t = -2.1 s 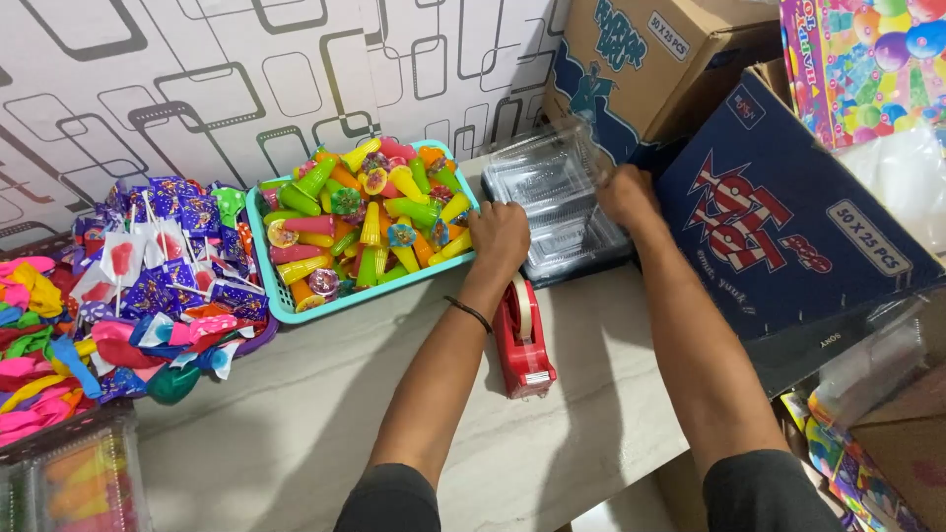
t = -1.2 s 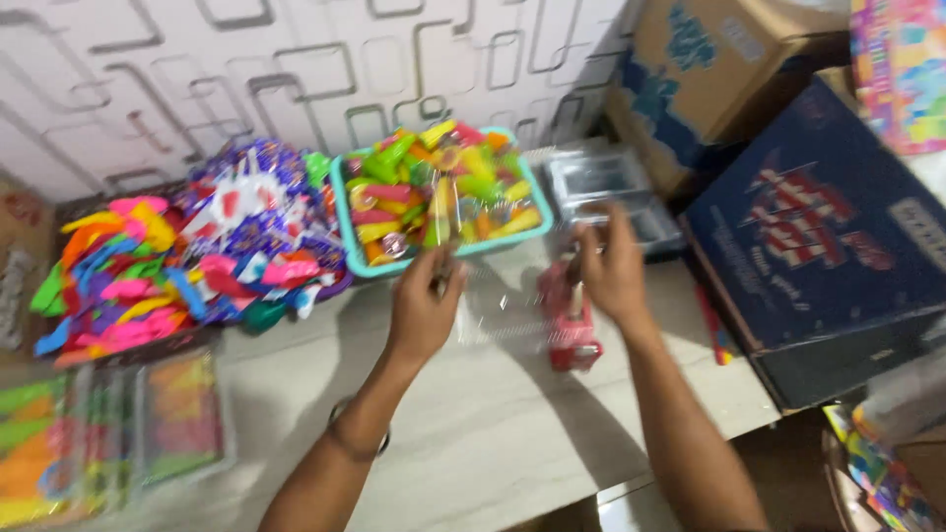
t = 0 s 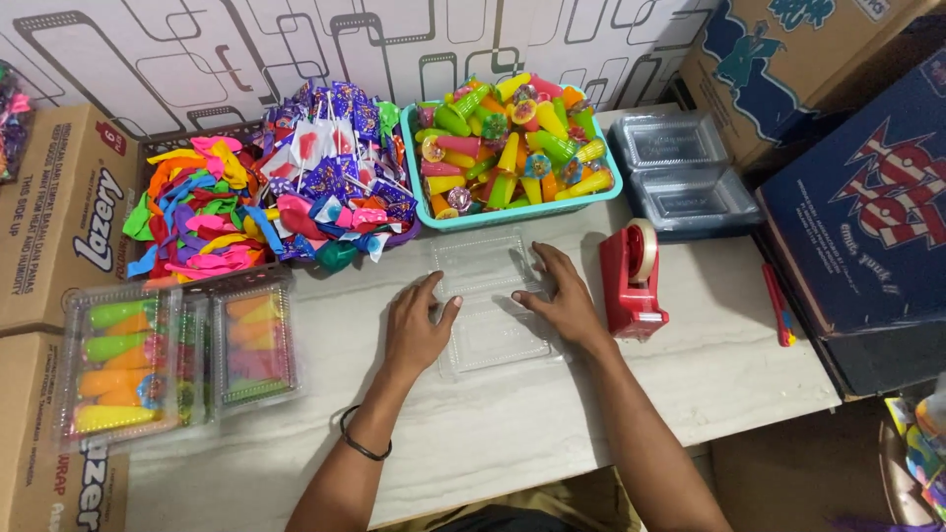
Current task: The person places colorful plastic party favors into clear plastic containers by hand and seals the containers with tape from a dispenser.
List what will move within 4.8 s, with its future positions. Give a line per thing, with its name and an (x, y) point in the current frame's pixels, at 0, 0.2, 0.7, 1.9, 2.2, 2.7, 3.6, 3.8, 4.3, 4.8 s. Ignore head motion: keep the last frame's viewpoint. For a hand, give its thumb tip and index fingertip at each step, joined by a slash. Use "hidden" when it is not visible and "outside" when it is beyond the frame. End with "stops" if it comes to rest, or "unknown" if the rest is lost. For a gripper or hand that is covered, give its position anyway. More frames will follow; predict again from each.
pink cone party favor: (458, 145) (458, 145) (458, 145) (473, 146) (472, 157) (471, 312) (460, 331) stops
left hand: (458, 297)/(442, 275) (452, 297)/(434, 269) (439, 295)/(424, 269) (451, 150)/(453, 144) (464, 169)/(456, 156) (476, 338)/(469, 314) (447, 315)/(449, 310) (443, 313)/(445, 308) (444, 303)/(449, 295) (491, 136)/(481, 126)
right hand: (510, 296)/(532, 242) (524, 286)/(542, 243) (544, 272)/(558, 237) (481, 156)/(491, 160) (492, 159)/(496, 165) (476, 309)/(480, 292) (464, 320)/(470, 313) (458, 324)/(464, 320) (478, 298)/(478, 295) (514, 126)/(514, 115)

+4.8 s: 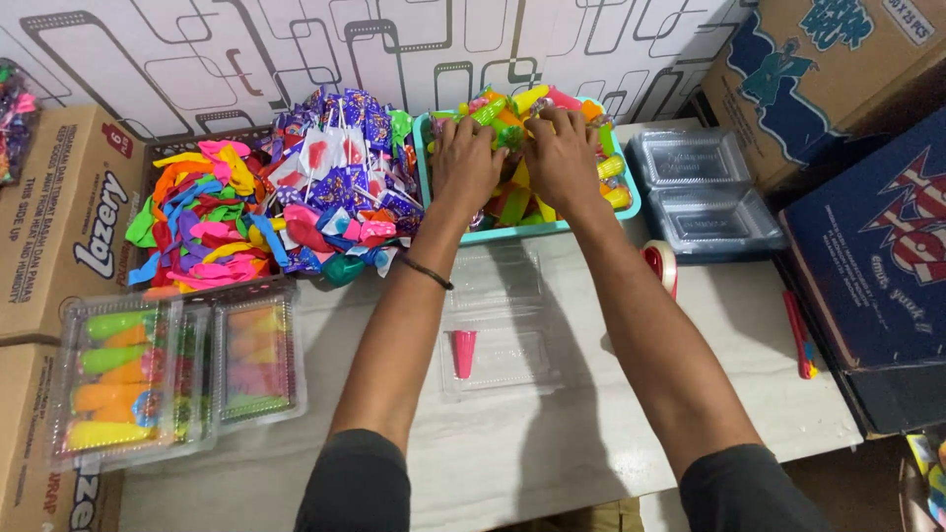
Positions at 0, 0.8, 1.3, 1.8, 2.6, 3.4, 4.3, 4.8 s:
green cone party favor: hidden (482, 307) (488, 339) (491, 334) (489, 331) (492, 333) (497, 350) (497, 350)
left hand: (503, 149)/(493, 138) (472, 290)/(476, 304) (464, 338)/(461, 333) (462, 329)/(458, 332) (458, 331)/(458, 331) (460, 332)/(458, 327) (501, 162)/(504, 149) (504, 150)/(507, 146)
right hand: (527, 140)/(527, 129) (487, 325)/(489, 289) (483, 350)/(492, 325) (484, 345)/(493, 318) (482, 338)/(489, 317) (484, 339)/(492, 313) (531, 155)/(527, 145) (525, 151)/(521, 142)

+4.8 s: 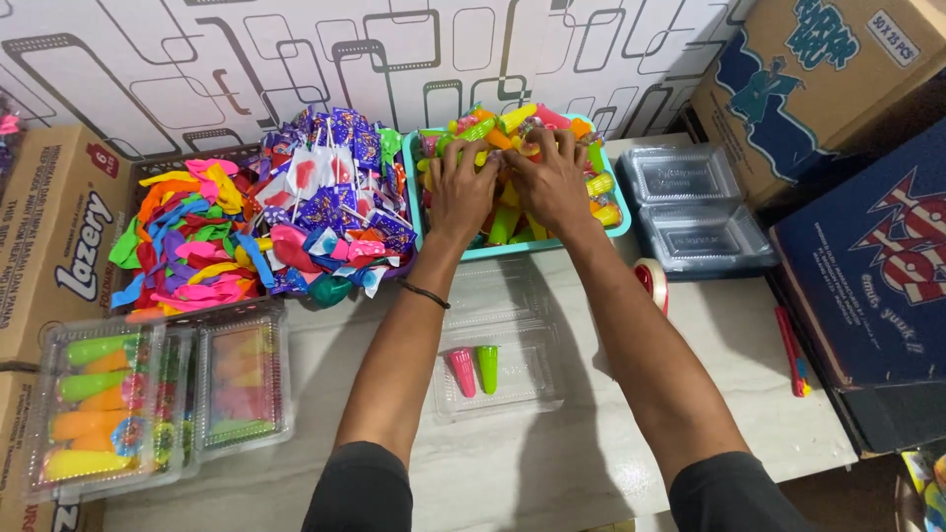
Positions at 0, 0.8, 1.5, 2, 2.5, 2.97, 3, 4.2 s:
orange cone party favor: hidden (513, 370) (508, 369) (506, 369) (386, 408) stops
left hand: (492, 168)/(496, 163) (498, 347)/(504, 343) (497, 345)/(496, 340) (495, 346)/(495, 341) (502, 312)/(493, 296) (524, 162)/(524, 144) (524, 159)/(524, 144) (523, 342)/(528, 340)
right hand: (513, 169)/(510, 159) (522, 344)/(518, 337) (512, 347)/(514, 336) (510, 348)/(510, 338) (543, 286)/(556, 273) (548, 157)/(534, 133) (547, 157)/(533, 137) (545, 341)/(537, 333)

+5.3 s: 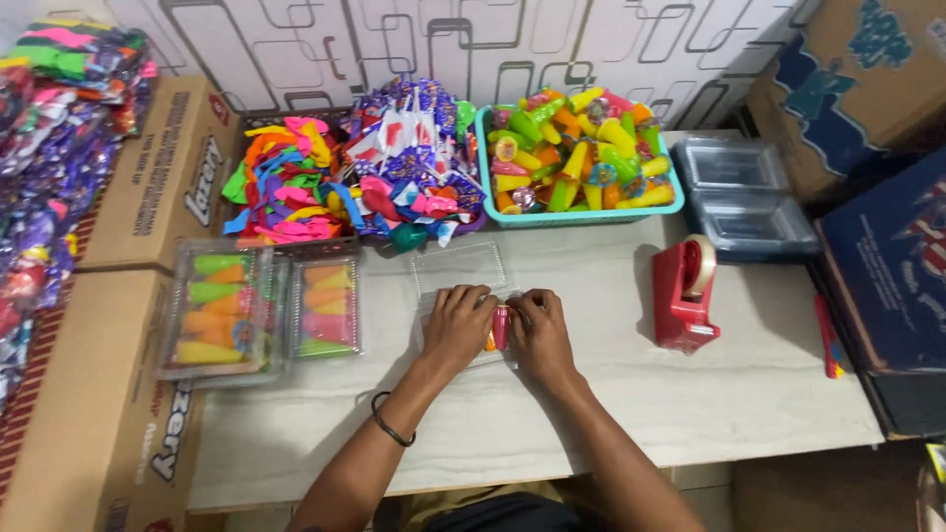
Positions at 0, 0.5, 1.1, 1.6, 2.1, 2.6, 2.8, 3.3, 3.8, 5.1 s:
clear plastic clamshell container: (463, 296) (421, 298) (425, 291) (427, 294) (424, 290) (423, 292) (426, 293) (435, 306) stops
pink cone party favor: (501, 325) (455, 329) (460, 329) (465, 322) (468, 318) (469, 318) (469, 317) (470, 330) stops
left hand: (491, 311)/(495, 304) (447, 311)/(451, 309) (451, 314)/(455, 306) (453, 312)/(457, 305) (458, 311)/(459, 308) (459, 311)/(460, 308) (458, 309)/(460, 307) (418, 327)/(422, 306) (427, 336)/(423, 313) (476, 214)/(480, 199)
right hand: (511, 313)/(509, 306) (470, 317)/(465, 310) (469, 322)/(469, 305) (463, 333)/(468, 304) (465, 330)/(468, 301) (467, 327)/(470, 299) (467, 326)/(470, 298) (483, 326)/(482, 304) (483, 315)/(474, 309) (550, 198)/(547, 182)

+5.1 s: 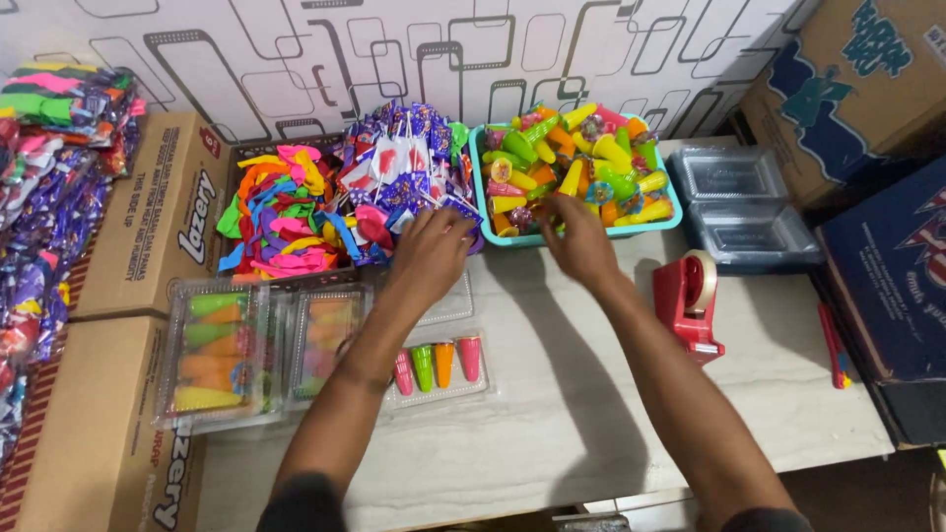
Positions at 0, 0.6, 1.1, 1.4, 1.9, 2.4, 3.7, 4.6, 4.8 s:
yellow cone party favor: hidden hidden hidden hidden (455, 207) (396, 378) (399, 368) stops
left hand: (469, 240)/(472, 225) (524, 174)/(521, 176) (523, 178)/(521, 163) (520, 166)/(522, 153) (461, 232)/(456, 198) (413, 408)/(409, 377) (397, 397)/(396, 385) (448, 296)/(445, 285) (500, 215)/(499, 199)
right hand: (543, 221)/(539, 205) (534, 185)/(533, 173) (533, 170)/(528, 158) (534, 181)/(531, 149) (465, 243)/(469, 220) (421, 405)/(420, 386) (406, 394)/(406, 376) (505, 239)/(501, 230) (527, 209)/(525, 192)

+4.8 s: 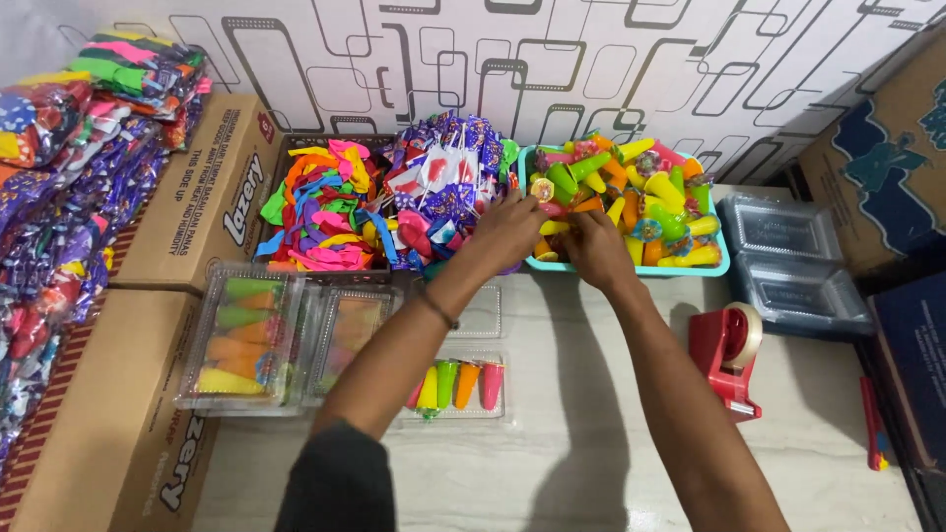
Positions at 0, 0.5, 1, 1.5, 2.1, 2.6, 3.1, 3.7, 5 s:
yellow cone party favor: (554, 228) (553, 229) (529, 240) (460, 379) (452, 389) (452, 389) (456, 389) hidden (456, 377)
yellow cone party favor: hidden hidden hidden hidden hidden hidden hidden (612, 216) (480, 395)
left hand: (541, 239)/(542, 222) (546, 226)/(550, 218) (530, 267)/(525, 248) (462, 404)/(460, 375) (439, 411)/(438, 403) (442, 410)/(439, 407) (448, 411)/(446, 403) (585, 233)/(591, 224) (471, 422)/(470, 418)
right hand: (569, 236)/(568, 219) (563, 236)/(561, 221) (540, 247)/(552, 224) (467, 411)/(462, 375) (453, 417)/(456, 395) (448, 412)/(464, 408) (467, 417)/(466, 401) (615, 240)/(622, 231) (490, 422)/(495, 421)

